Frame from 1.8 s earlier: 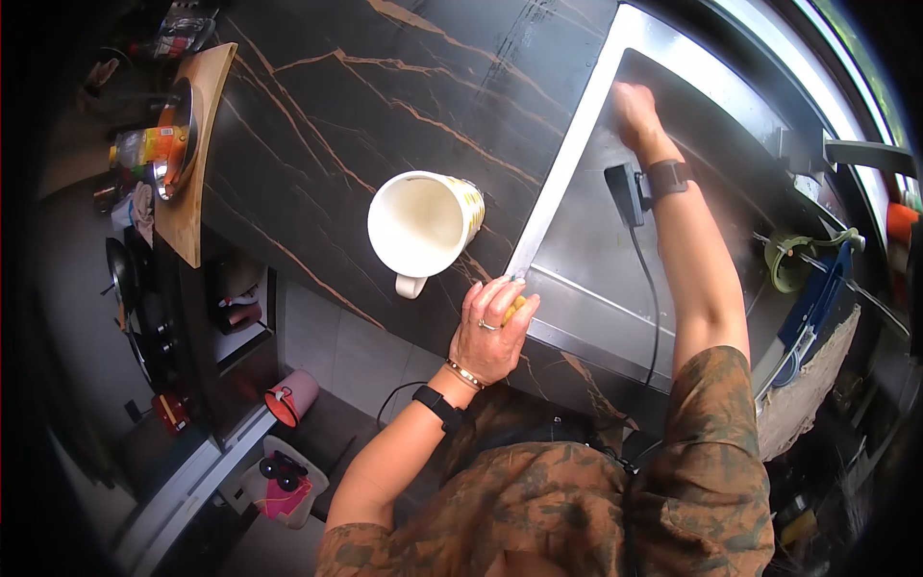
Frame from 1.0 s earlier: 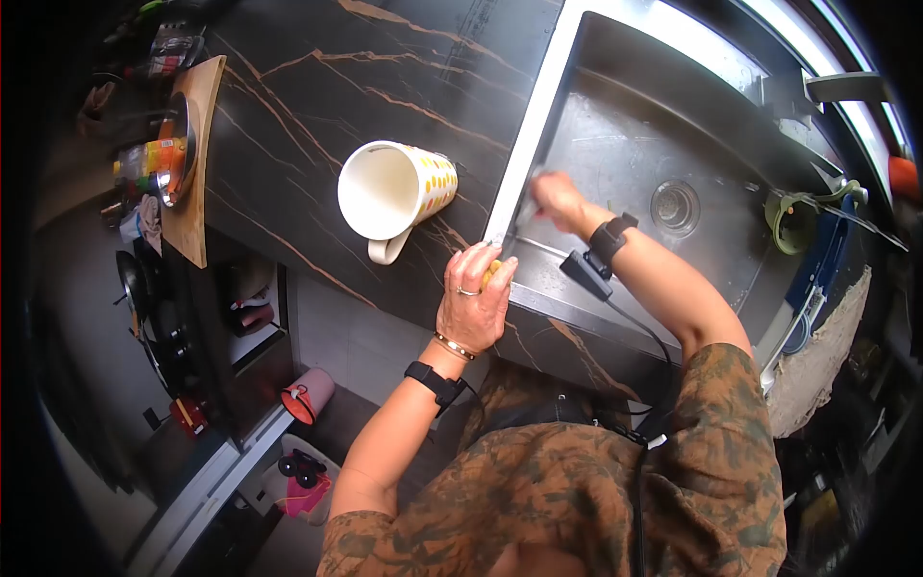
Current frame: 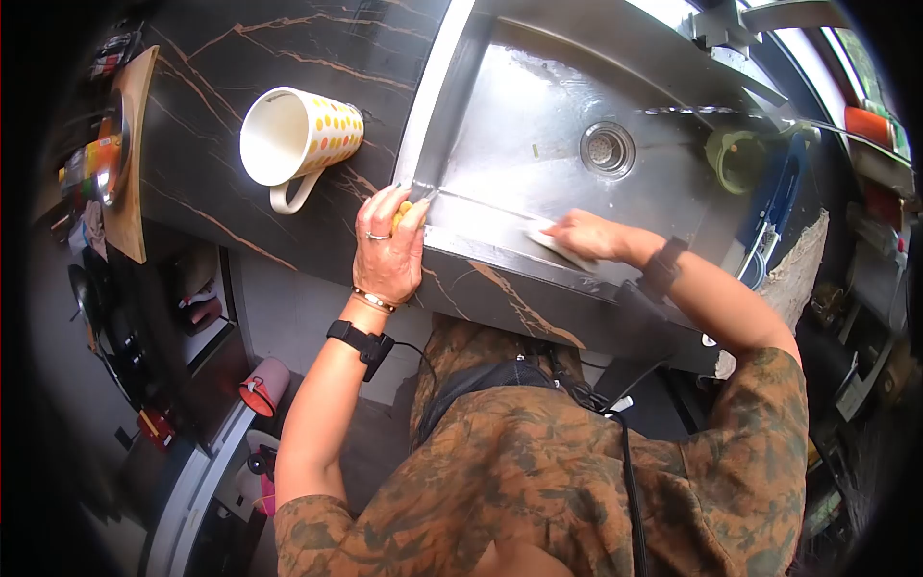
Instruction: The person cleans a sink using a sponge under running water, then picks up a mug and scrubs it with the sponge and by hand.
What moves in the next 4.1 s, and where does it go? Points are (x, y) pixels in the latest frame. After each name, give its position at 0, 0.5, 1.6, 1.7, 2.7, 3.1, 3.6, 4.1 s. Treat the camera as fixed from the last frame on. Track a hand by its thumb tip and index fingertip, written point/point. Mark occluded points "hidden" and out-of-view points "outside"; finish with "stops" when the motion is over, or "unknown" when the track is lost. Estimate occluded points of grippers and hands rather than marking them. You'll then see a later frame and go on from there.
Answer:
grey-white scrubbing pad: (555, 239) (687, 192) (536, 33) (557, 41) hidden hidden hidden hidden
right hand: (560, 239)/(547, 242) (689, 187)/(695, 184) (534, 76)/(524, 42) (560, 86)/(559, 52) (714, 209)/(713, 201) (700, 224)/(709, 210) (686, 274)/(685, 261) (669, 271)/(675, 266)

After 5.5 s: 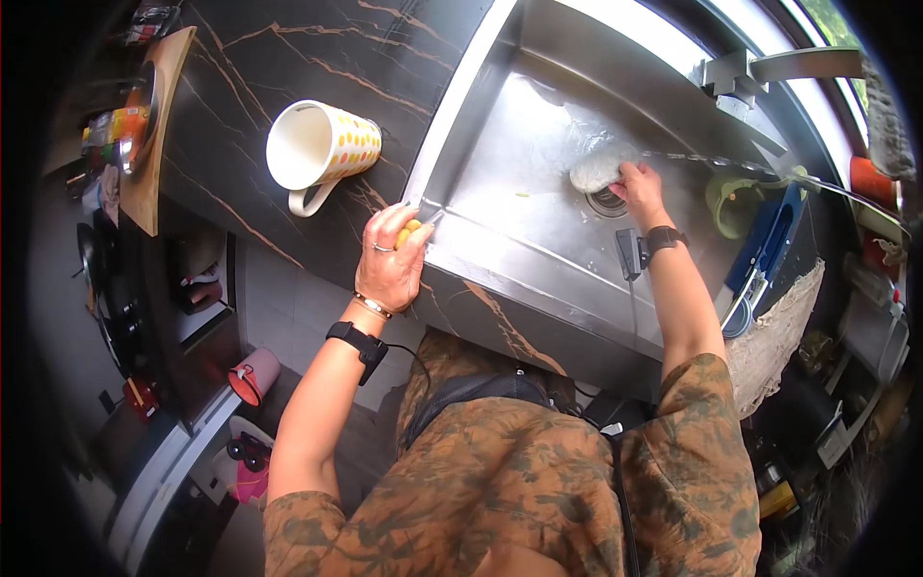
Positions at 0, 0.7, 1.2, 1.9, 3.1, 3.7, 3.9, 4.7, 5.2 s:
grey-white scrubbing pad: (596, 172) (692, 133) (680, 155) (678, 156) (686, 165) (681, 146) (699, 148) (697, 154) (665, 164)
right hand: (618, 161)/(616, 164) (673, 146)/(683, 112) (696, 135)/(692, 131) (700, 123)/(688, 135) (745, 131)/(708, 146) (683, 142)/(691, 122) (693, 138)/(694, 123) (748, 137)/(700, 134) (704, 125)/(696, 154)

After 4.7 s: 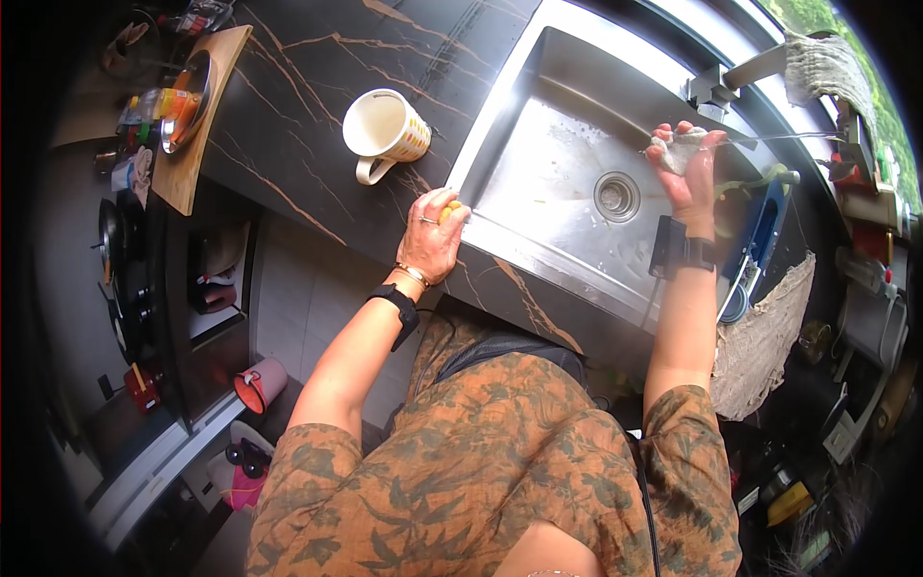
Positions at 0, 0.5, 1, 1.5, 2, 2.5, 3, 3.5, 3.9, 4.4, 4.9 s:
white mug with yellow and orange dots: (385, 130) (385, 130) (385, 130) (385, 130) (385, 130) (385, 130) (385, 130) (417, 117) (654, 144) (644, 138) (557, 136)
grey-white scrubbing pad: (682, 149) (658, 161) (665, 143) (726, 204) (753, 275) (757, 282) stops
yellow and green sponge: (451, 211) (450, 210) (450, 211) (450, 212) (453, 208) (605, 228) (669, 225) (681, 239) (705, 244) (706, 196) (670, 142)
left hand: (459, 225)/(466, 211) (457, 227)/(466, 211) (460, 225)/(466, 211) (459, 225)/(468, 211) (459, 223)/(469, 206) (599, 200)/(597, 173) (396, 180)/(350, 176) (418, 139)/(423, 160) (651, 164)/(634, 166) (664, 156)/(646, 148) (599, 169)/(576, 176)
right hand: (721, 129)/(682, 130) (687, 127)/(681, 148) (691, 125)/(662, 112) (732, 201)/(733, 196) (760, 295)/(774, 297) (630, 231)/(604, 220) (672, 234)/(677, 213) (692, 247)/(695, 235) (711, 253)/(715, 234) (718, 207)/(717, 186) (681, 153)/(683, 135)

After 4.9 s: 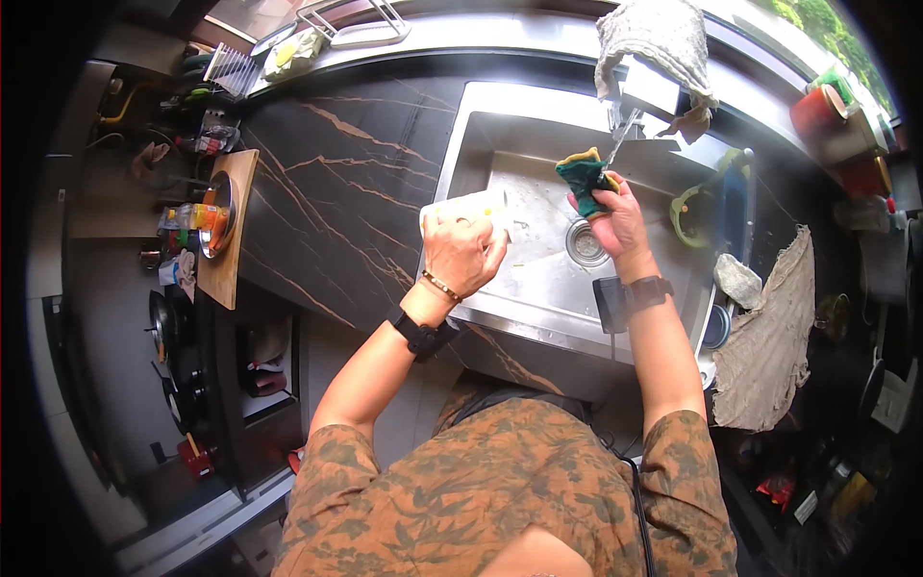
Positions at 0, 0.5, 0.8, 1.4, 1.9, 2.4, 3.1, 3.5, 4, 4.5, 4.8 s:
white mug with yellow and orange dots: (466, 215) (493, 232) (570, 195) (454, 241) (436, 260) (419, 210) (428, 301) (427, 296) (428, 308) (440, 301) (434, 278)
yellow and green sponge: (586, 180) (598, 174) (655, 173) (663, 147) (614, 247) (604, 296) hidden hidden hidden hidden hidden
left hand: (502, 231)/(485, 243) (530, 248)/(507, 262) (580, 210)/(564, 217) (491, 277)/(482, 277) (461, 294)/(441, 300) (429, 257)/(415, 253) (405, 357)/(391, 353) (405, 322)/(378, 261) (390, 308)/(402, 262) (400, 297)/(407, 266) (400, 285)/(397, 249)
right hand: (598, 186)/(597, 168) (608, 178)/(605, 155) (663, 178)/(668, 159) (665, 148)/(659, 139) (617, 254)/(618, 234) (600, 308)/(613, 289) (368, 341)/(389, 309) (427, 300)/(423, 302) (361, 367)/(366, 317) (366, 361)/(375, 314) (371, 326)/(391, 290)

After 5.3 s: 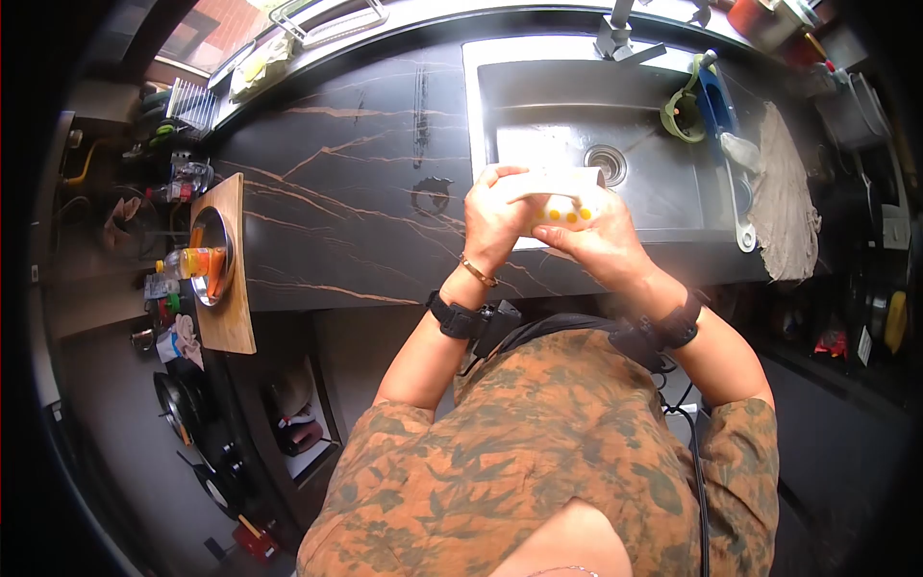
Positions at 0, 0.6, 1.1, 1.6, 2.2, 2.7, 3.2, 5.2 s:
white mug with yellow and orange dots: (551, 199) (559, 242) (473, 246) (424, 245) stops
left hand: (542, 187)/(527, 176) (529, 413)/(527, 410) (537, 489)/(544, 478) (494, 478)/(493, 470) (481, 458)/(480, 451) (510, 415)/(505, 417) (470, 479)/(481, 481) (472, 409)/(466, 401)
right hand: (540, 230)/(533, 189) (595, 274)/(575, 269) (497, 273)/(488, 276) (424, 285)/(403, 266) (603, 362)/(588, 341) (669, 400)/(665, 385) (666, 420)/(663, 402) (870, 281)/(868, 264)

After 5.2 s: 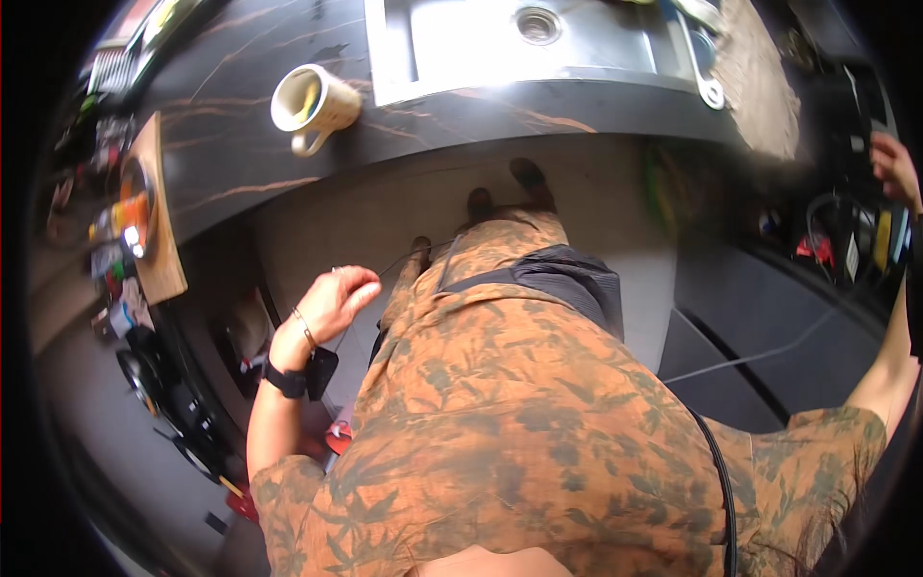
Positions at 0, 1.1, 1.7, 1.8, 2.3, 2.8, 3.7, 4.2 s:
white mug with yellow and orange dots: (316, 104) (314, 103) (506, 13) (524, 12) outside outside outside outside
left hand: (375, 287)/(372, 281) (304, 125)/(318, 143) (525, 33)/(506, 42) (545, 33)/(524, 39) outside outside outside outside
right hand: (868, 158)/(863, 142) (512, 109)/(494, 95) (555, 38)/(529, 33) (562, 34)/(544, 33) (556, 12)/outside outside outside (551, 10)/outside

